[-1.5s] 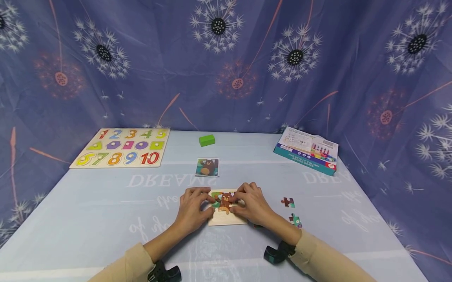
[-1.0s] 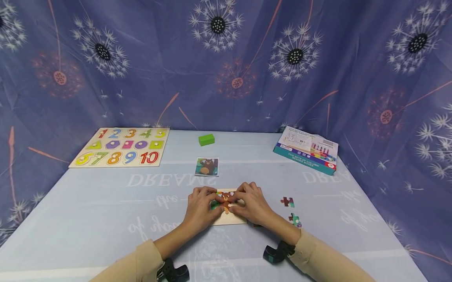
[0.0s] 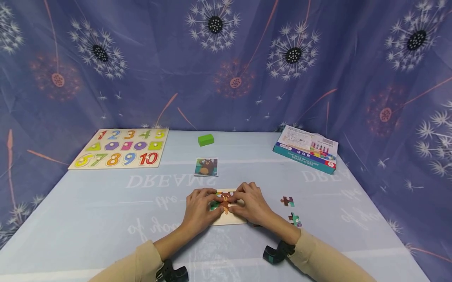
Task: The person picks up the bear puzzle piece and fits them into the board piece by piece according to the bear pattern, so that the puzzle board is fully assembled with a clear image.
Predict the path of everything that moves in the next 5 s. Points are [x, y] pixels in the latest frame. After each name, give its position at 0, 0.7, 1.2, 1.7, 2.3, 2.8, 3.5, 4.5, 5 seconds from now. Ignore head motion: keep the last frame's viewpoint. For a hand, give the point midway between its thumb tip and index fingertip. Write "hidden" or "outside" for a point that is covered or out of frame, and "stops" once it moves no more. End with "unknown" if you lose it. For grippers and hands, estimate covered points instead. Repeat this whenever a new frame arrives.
dark brown and teal edge puzzle piece: [287, 201] [287, 201] [287, 201] [287, 201] [287, 201] [287, 201] [287, 202] [237, 204] [236, 203]
right hand: [229, 208] [229, 208] [228, 208] [231, 208] [276, 198] [293, 203] [293, 205] [241, 208] [238, 208]

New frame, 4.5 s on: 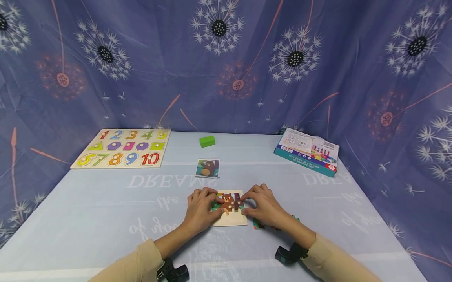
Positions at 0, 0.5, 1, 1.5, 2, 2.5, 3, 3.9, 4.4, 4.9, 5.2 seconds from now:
left hand: [223, 209] [223, 209] [223, 209] [223, 208] [223, 208] [224, 208] [234, 207] [234, 208] [222, 210] [210, 216] [210, 217]

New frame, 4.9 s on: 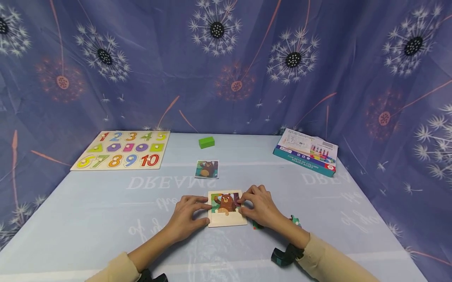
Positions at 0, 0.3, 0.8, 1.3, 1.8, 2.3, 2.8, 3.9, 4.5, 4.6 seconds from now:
teal and orange corner puzzle piece: [256, 225] [256, 225] [256, 225] [256, 225] [256, 223] [254, 222] [229, 219] [216, 215] stops
right hand: [240, 209] [240, 209] [251, 207] [261, 226] [261, 229] [258, 227] [232, 223] [218, 219] stops

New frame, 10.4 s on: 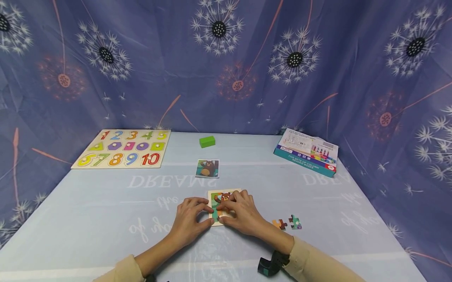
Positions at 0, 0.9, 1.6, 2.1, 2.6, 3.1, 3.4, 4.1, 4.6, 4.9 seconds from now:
orange and brown bear belly puzzle piece: [280, 224] [280, 224] [280, 224] [280, 224] [278, 225] [270, 222] [248, 217] [227, 213] stops
right hand: [217, 217] [220, 217] [242, 214] [276, 229] [281, 228] [274, 225] [250, 220] [229, 217] stops

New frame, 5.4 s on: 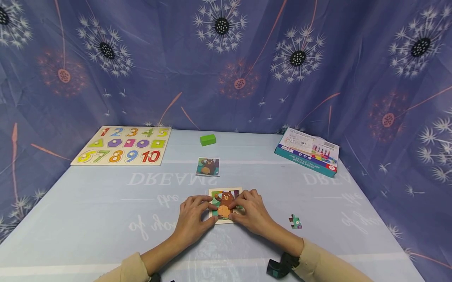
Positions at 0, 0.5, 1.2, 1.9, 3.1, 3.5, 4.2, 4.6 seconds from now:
right hand: [229, 215] [229, 216] [229, 216] [230, 217] [231, 216] [254, 210] [300, 223] [299, 226]

